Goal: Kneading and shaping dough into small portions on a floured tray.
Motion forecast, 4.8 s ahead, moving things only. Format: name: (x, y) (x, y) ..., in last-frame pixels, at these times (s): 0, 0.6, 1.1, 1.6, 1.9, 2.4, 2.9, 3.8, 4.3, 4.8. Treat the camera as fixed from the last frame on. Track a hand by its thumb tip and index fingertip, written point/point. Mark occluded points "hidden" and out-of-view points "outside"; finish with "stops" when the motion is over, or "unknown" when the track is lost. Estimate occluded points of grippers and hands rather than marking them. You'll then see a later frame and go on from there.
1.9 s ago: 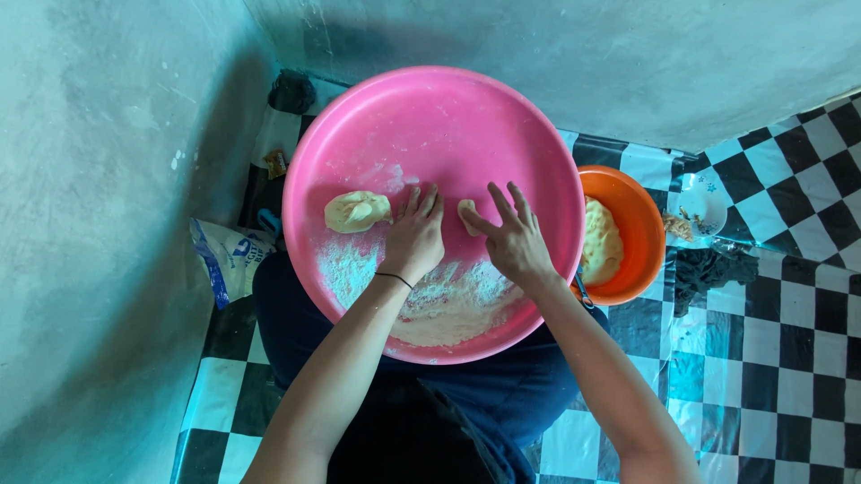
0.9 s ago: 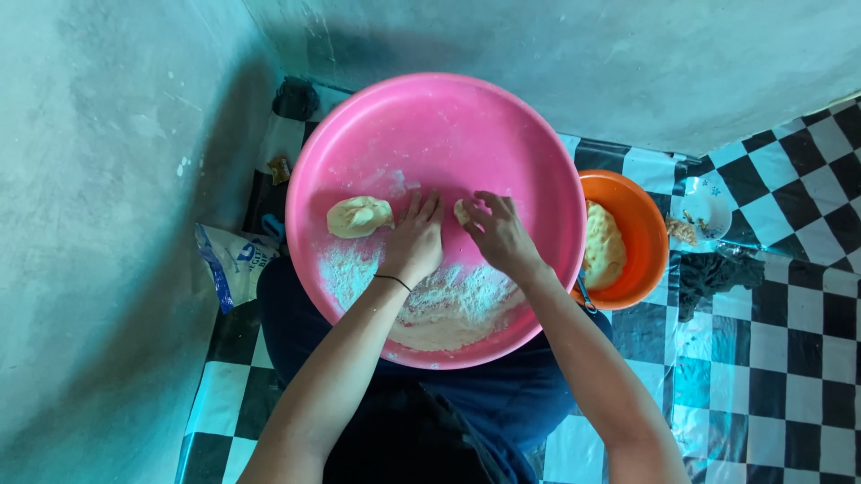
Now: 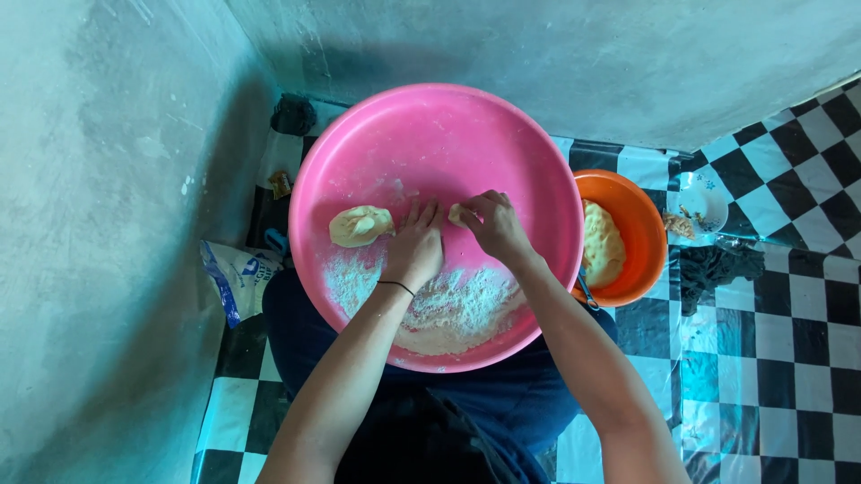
small piece of dough: (457, 214) (459, 220) (460, 221) (455, 233) (457, 230) (467, 220) (465, 227) (479, 217) stops
left hand: (436, 242)/(441, 209) (434, 242)/(443, 215) (449, 246)/(457, 223) (453, 237)/(460, 235) (452, 243)/(454, 234) (442, 227)/(443, 214) (436, 233)/(444, 222) (433, 240)/(441, 204) (433, 233)/(435, 204) (447, 233)/(442, 200)
right hand: (460, 215)/(461, 207) (468, 230)/(472, 215) (471, 227)/(466, 213) (460, 229)/(462, 222) (464, 232)/(465, 228) (466, 222)/(471, 216) (470, 232)/(464, 219) (486, 219)/(491, 189) (464, 237)/(454, 225) (468, 228)/(461, 207)

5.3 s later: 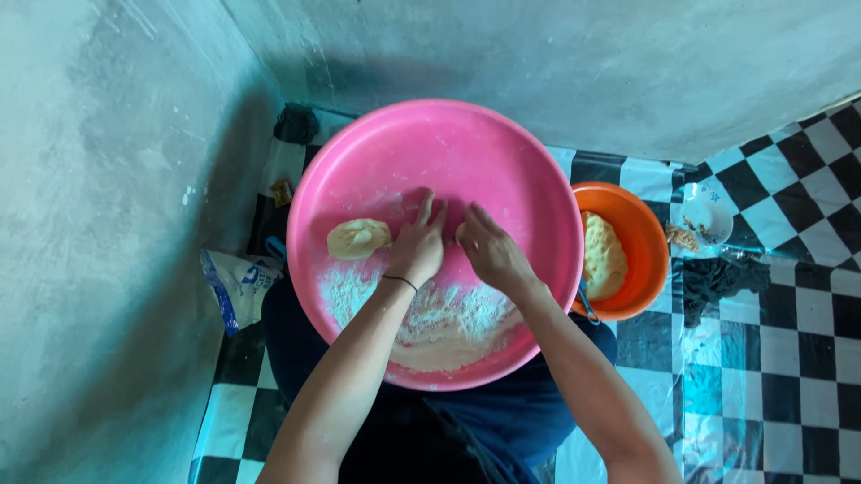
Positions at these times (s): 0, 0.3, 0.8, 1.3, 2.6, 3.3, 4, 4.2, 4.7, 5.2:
small piece of dough: (461, 234) (463, 233) (467, 231) (470, 230) hidden hidden (484, 238) hidden hidden hidden
right hand: (455, 238)/(456, 211) (469, 248)/(454, 217) (468, 244)/(450, 227) (462, 239)/(459, 218) (470, 249)/(464, 225) (460, 233)/(455, 210) (473, 246)/(469, 231) (469, 235)/(463, 205) (461, 237)/(454, 210) (460, 246)/(456, 219)

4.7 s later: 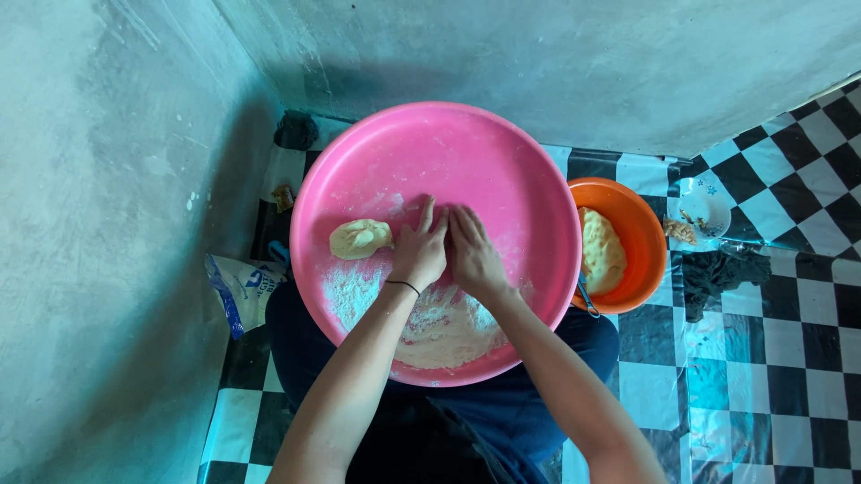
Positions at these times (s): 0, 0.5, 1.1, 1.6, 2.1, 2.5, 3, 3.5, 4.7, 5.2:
right hand: (460, 237)/(452, 211) (458, 246)/(454, 220) (470, 254)/(456, 234) (467, 250)/(457, 227) (465, 239)/(461, 220) (468, 247)/(459, 222) (465, 243)/(461, 218) (469, 237)/(464, 215) (465, 247)/(454, 222) (470, 250)/(456, 229)

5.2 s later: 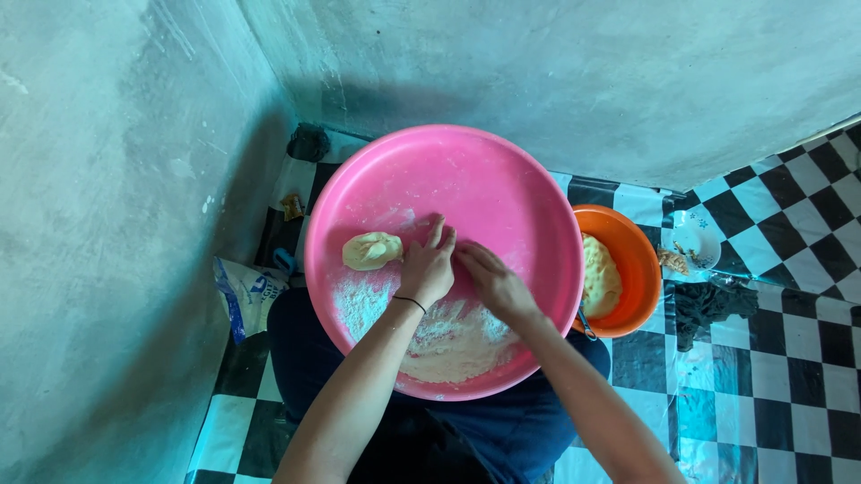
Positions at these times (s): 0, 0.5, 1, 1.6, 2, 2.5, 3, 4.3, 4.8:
small piece of dough: hidden (473, 266) (452, 261) (419, 253) (434, 261) (453, 272) (473, 283) (470, 266) (468, 268)
left hand: (444, 266)/(453, 234) (442, 271)/(452, 236) (451, 222)/(476, 218) (417, 232)/(420, 218) (420, 223)/(469, 211) (446, 234)/(485, 231) (440, 240)/(468, 230) (468, 269)/(468, 259) (471, 279)/(468, 259)
right hand: (474, 270)/(462, 248) (473, 270)/(462, 254) (454, 283)/(461, 239) (481, 281)/(473, 273) (431, 312)/(432, 247) (448, 291)/(456, 237) (453, 299)/(466, 261) (471, 277)/(476, 253) (478, 278)/(479, 256)

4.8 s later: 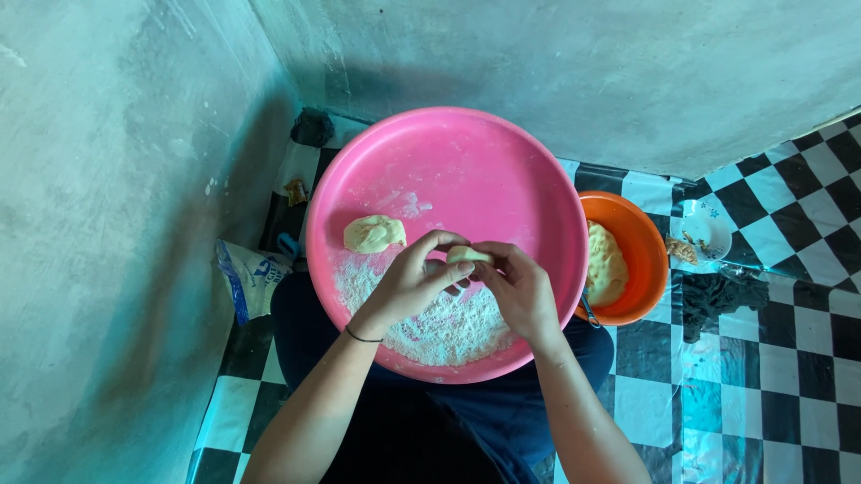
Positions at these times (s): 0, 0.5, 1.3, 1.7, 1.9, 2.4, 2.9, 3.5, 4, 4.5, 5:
small piece of dough: (470, 255) (476, 258) (464, 265) (459, 267) (466, 265) (463, 264) (471, 242) (456, 269) (465, 267) (461, 257) (454, 249)
left hand: (472, 266)/(470, 246) (454, 269)/(458, 254) (475, 263)/(466, 234) (478, 269)/(465, 258) (463, 265)/(462, 250) (446, 258)/(452, 241) (446, 259)/(444, 241) (472, 277)/(469, 249) (459, 266)/(461, 251) (437, 255)/(434, 239) (454, 252)/(452, 235)
right hand: (480, 266)/(481, 243) (497, 260)/(498, 245) (480, 277)/(483, 249) (479, 286)/(473, 255) (488, 274)/(483, 251) (491, 271)/(486, 252) (500, 254)/(508, 238) (469, 284)/(474, 258) (480, 281)/(483, 260) (491, 274)/(492, 259) (499, 268)/(506, 241)

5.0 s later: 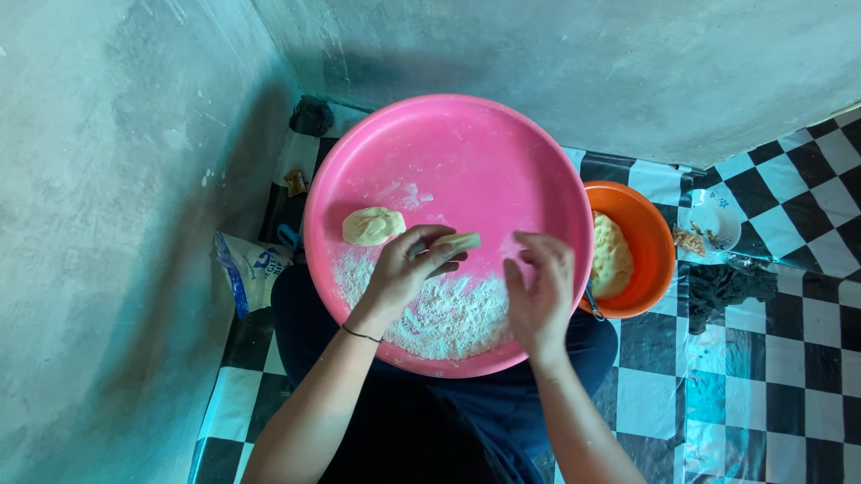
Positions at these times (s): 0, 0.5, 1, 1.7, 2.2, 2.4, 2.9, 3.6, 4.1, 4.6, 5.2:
small piece of dough: (456, 242) (447, 227) (455, 236) (467, 259) (474, 263) (475, 264) (467, 256) (477, 264) (472, 263) (468, 259) (482, 250)
left hand: (456, 246)/(454, 228) (427, 224)/(437, 219) (446, 241)/(452, 222) (462, 254)/(467, 244) (469, 270)/(464, 245) (468, 273)/(460, 254) (445, 258)/(444, 244) (471, 274)/(470, 247) (462, 270)/(461, 250) (441, 263)/(447, 249) (465, 288)/(478, 256)
right hand: (503, 263)/(510, 235) (511, 255)/(500, 249) (487, 266)/(499, 228) (471, 267)/(468, 238) (477, 280)/(478, 253) (477, 280)/(482, 254) (492, 280)/(493, 256) (471, 284)/(479, 245) (486, 280)/(484, 254) (504, 272)/(505, 252) (481, 263)/(497, 246)

